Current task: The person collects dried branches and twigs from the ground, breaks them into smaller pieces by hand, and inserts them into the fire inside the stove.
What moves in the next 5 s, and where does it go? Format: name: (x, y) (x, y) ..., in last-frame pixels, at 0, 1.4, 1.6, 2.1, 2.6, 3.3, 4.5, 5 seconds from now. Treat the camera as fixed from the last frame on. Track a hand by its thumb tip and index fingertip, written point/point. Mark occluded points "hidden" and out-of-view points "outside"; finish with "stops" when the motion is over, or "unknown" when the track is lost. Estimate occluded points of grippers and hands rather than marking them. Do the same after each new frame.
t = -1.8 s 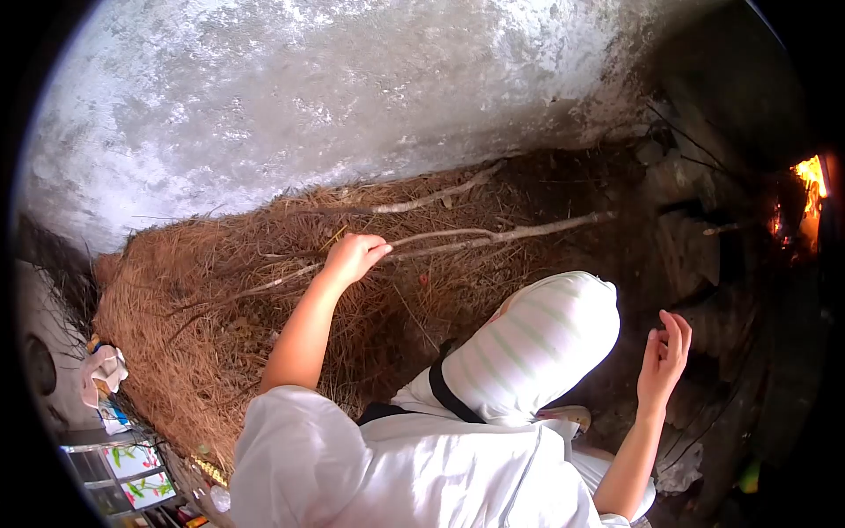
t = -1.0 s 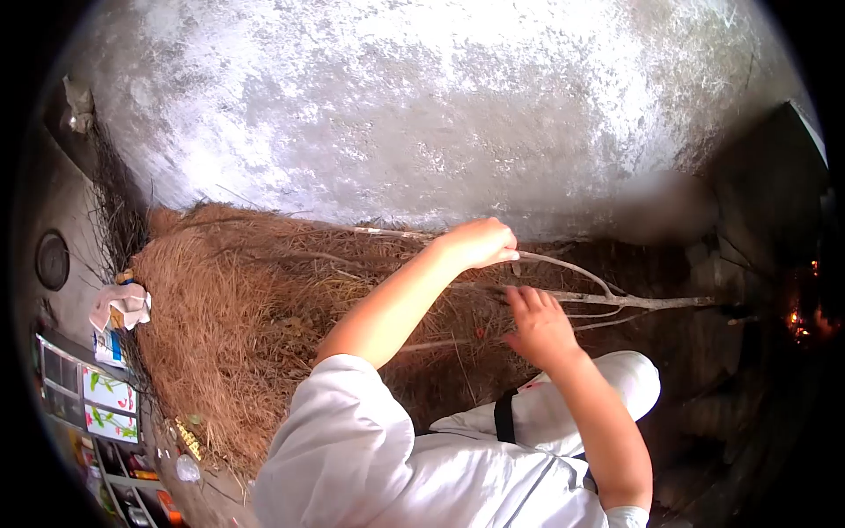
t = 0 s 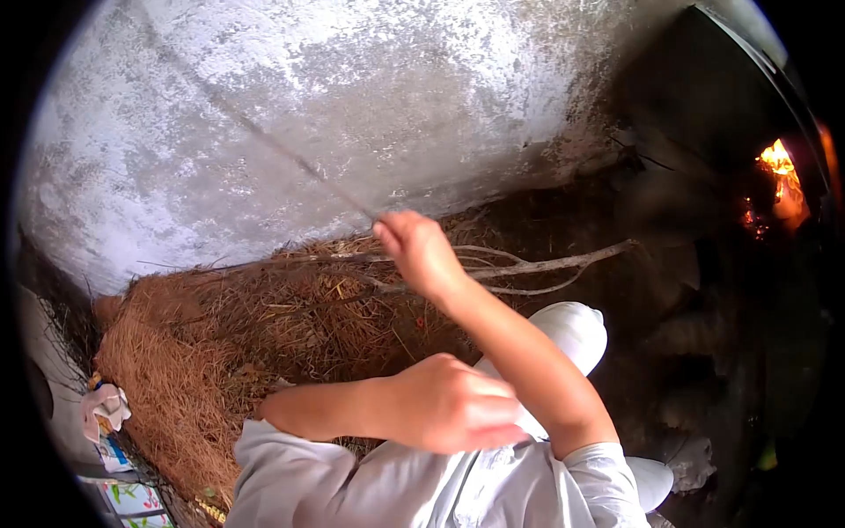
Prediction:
long thin dry twig: (310, 172) (734, 131) (761, 114) (546, 162) (537, 233) (599, 179) (703, 318) (727, 265)
left hand: (507, 435)/(500, 422) (387, 270)/(394, 279) (373, 282)/(382, 288) (501, 261)/(516, 244) (432, 200)/(451, 180) (578, 79)/(589, 43) (671, 270)/(675, 242) (682, 292)/(687, 268)
right hand: (379, 231)/(383, 226) (682, 194)/(660, 170) (728, 190)/(712, 163) (641, 290)/(637, 262) (600, 278)/(598, 261) (586, 251)/(616, 214) (708, 303)/(707, 295) (729, 243)/(734, 241)

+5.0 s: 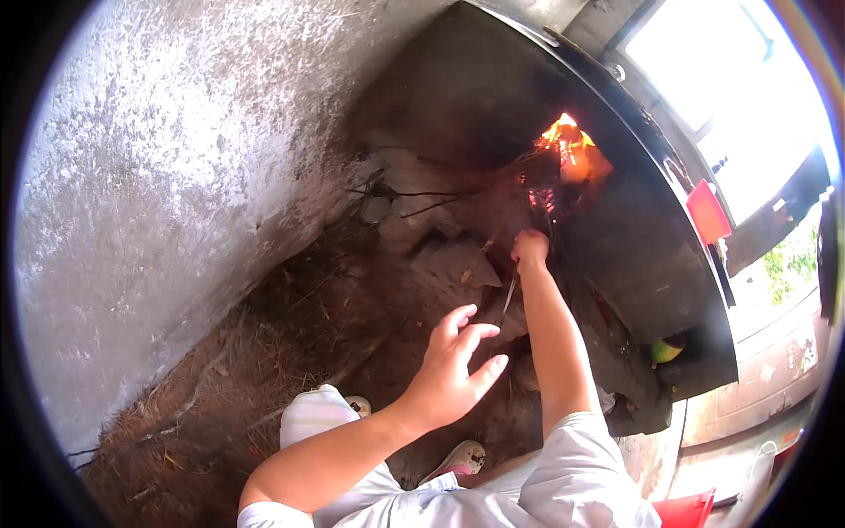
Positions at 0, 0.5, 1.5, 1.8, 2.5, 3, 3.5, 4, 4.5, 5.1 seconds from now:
large forked dry branch: (251, 425) (251, 425) (231, 445) (221, 443) (208, 482) (193, 481) (163, 481) (145, 521) (129, 473) (133, 415)
left hand: (501, 362)/(496, 332) (513, 361)/(503, 332) (235, 430)/(226, 426) (208, 422)/(202, 420) (205, 484)/(224, 482) (156, 468)/(163, 469) (121, 481)/(126, 482) (126, 511)/(114, 489) unknown
right hand: (521, 232)/(525, 225) (497, 242)/(499, 240) (464, 406)/(458, 401) (364, 439)/(357, 434) (240, 432)/(249, 425) (241, 375)/(237, 367) (301, 325)/(285, 335) (211, 474)/(201, 448) (261, 382)/(294, 384) (339, 360)/(323, 350)

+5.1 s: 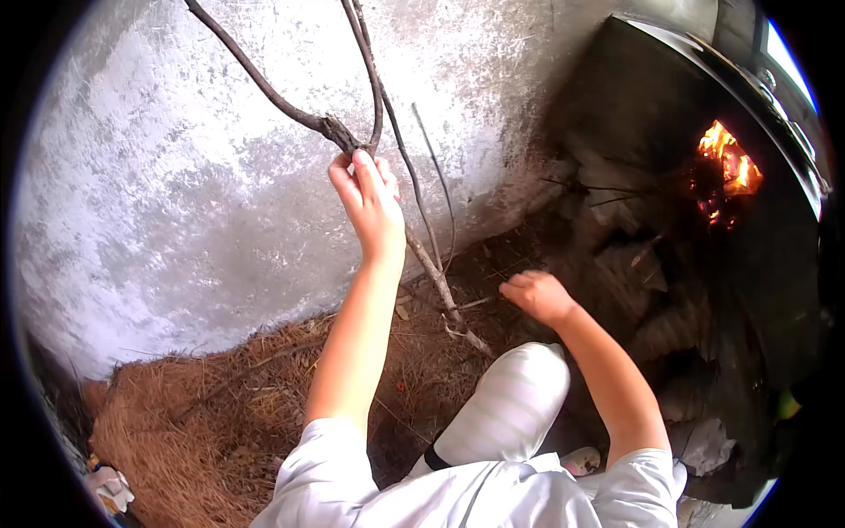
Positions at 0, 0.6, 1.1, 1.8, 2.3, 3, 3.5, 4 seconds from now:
large forked dry branch: (389, 211) (380, 196) (384, 178) (246, 333) (283, 373) (319, 367) (259, 369) (225, 359)
left hand: (357, 153)/(365, 156) (347, 157)/(358, 160) (337, 173)/(381, 194) (222, 307)/(253, 308) (252, 368)/(272, 358) (284, 362)/(309, 352) (227, 355)/(257, 343) (197, 360)/(222, 344)
right hand: (516, 300)/(506, 290) (487, 321)/(483, 316) (439, 151)/(431, 145) (473, 203)/(465, 237) (442, 226)/(440, 254) (433, 232)/(444, 225) (523, 265)/(528, 252) (608, 379)/(628, 375)

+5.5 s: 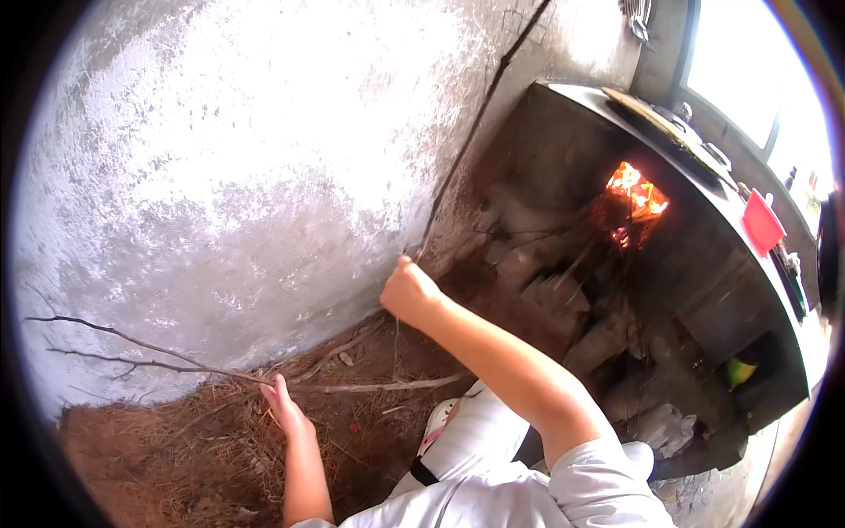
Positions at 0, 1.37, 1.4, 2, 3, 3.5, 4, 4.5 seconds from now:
large forked dry branch: (310, 388) (322, 408) (322, 408) (322, 408) (372, 377) (361, 371) (345, 355) (365, 354)
left hand: (276, 376)/(262, 385) (442, 287)/(450, 290) (440, 283)/(448, 286) (418, 324)/(424, 318) (370, 333)/(371, 334) (328, 340)/(344, 337) (339, 300)/(351, 297) (374, 297)/(365, 276)
right hand: (400, 300)/(406, 300) (537, 246)/(554, 244) (525, 252)/(541, 251) (463, 289)/(463, 283) (436, 323)/(443, 318) (392, 333)/(404, 335) (388, 326)/(385, 338) (398, 331)/(398, 305)

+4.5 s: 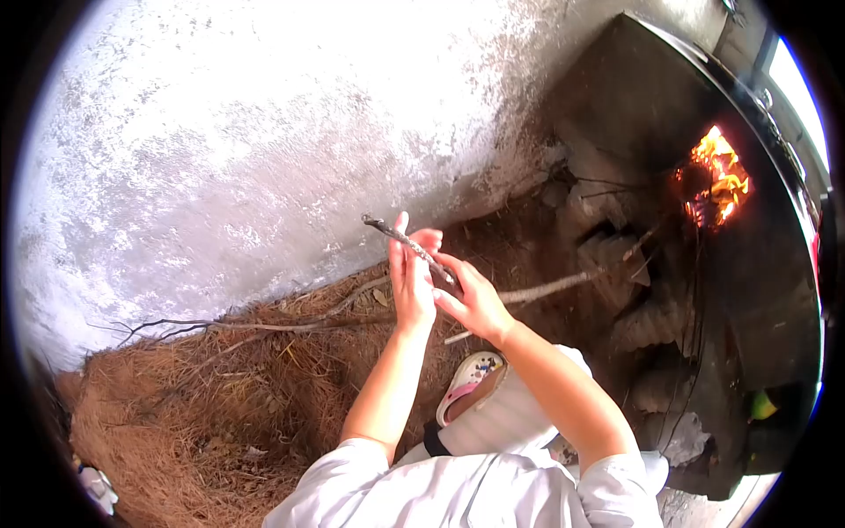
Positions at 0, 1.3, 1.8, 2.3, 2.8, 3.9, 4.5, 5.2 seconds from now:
large forked dry branch: (389, 321) (409, 326) (422, 314) (368, 296) (359, 310) (387, 220) (419, 209) (459, 249)
left hand: (409, 246)/(401, 215) (397, 336)/(377, 333) (403, 326)/(385, 323) (345, 308)/(325, 312) (354, 321)/(335, 317) (379, 242)/(359, 250) (407, 233)/(389, 234) (449, 244)/(428, 244)
right hand: (437, 290)/(441, 256) (496, 226)/(483, 246) (513, 230)/(492, 241) (513, 239)/(511, 255) (465, 267)/(431, 243) (439, 244)/(434, 260) (479, 239)/(460, 250) (638, 265)/(607, 274)

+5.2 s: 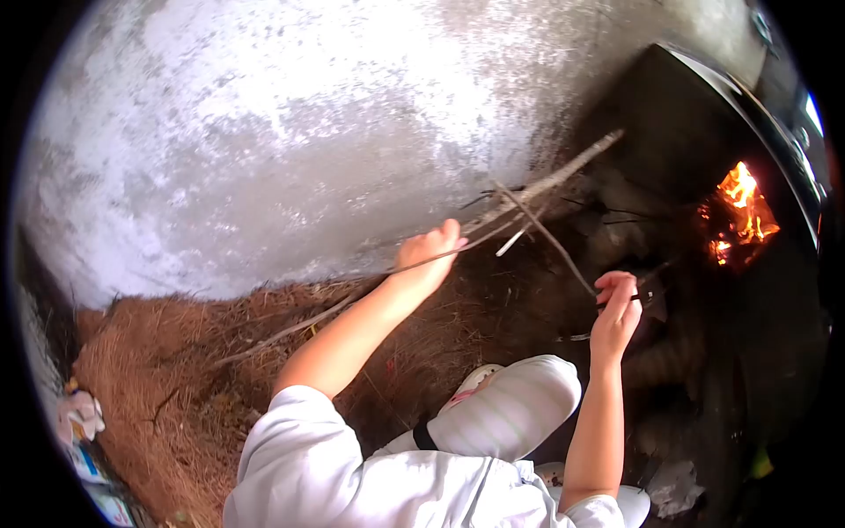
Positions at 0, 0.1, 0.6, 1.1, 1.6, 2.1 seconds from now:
large forked dry branch: (456, 234) (454, 234) (399, 225) (413, 250) (571, 299) (692, 387)
left hand: (463, 241)/(444, 239) (466, 237)/(446, 233) (385, 236)/(362, 227) (288, 250)/(276, 251) (354, 271)/(365, 247) (603, 388)/(603, 338)
right hand: (628, 276)/(600, 283) (584, 279)/(569, 292) (529, 323)/(529, 291) (587, 279)/(592, 238) (701, 322)/(733, 309) unknown

